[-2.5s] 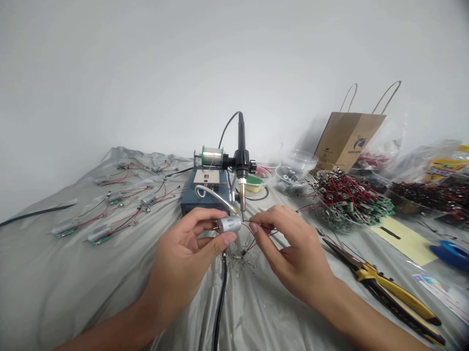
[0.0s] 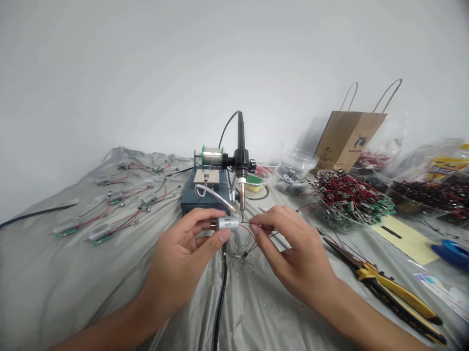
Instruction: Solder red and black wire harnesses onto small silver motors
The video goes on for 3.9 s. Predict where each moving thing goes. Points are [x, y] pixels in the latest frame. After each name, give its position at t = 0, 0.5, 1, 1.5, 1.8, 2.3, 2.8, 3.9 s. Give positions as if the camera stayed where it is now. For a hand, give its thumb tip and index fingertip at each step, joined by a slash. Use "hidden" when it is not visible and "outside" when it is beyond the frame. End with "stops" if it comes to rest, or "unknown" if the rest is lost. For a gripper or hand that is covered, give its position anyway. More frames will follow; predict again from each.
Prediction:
small silver motor: [229, 224] [228, 224] [227, 226] [228, 233] [228, 237] [225, 252] [233, 265] [197, 251]
red and black wire harness: [256, 237] [257, 238] [257, 239] [255, 245] [255, 249] [260, 263] [283, 287] [264, 269]
left hand: [227, 227]/[225, 214] [228, 227]/[224, 214] [227, 225]/[225, 214] [228, 223]/[228, 224] [227, 224]/[227, 228] [227, 227]/[217, 261] [227, 261]/[227, 247] [183, 243]/[191, 220]
right hand: [256, 226]/[250, 230] [255, 227]/[249, 231] [257, 229]/[252, 234] [256, 232]/[253, 240] [257, 235]/[255, 246] [258, 255]/[257, 268] [287, 264]/[289, 286] [228, 339]/[226, 284]

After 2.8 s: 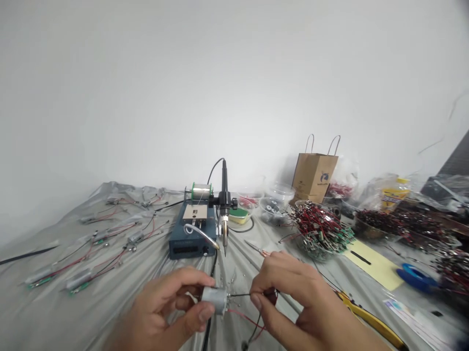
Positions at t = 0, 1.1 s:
small silver motor: [215, 299] [184, 283]
red and black wire harness: [253, 314] [235, 296]
left hand: [209, 296]/[210, 281] [174, 276]/[180, 258]
right hand: [257, 292]/[256, 311] outside/[207, 320]

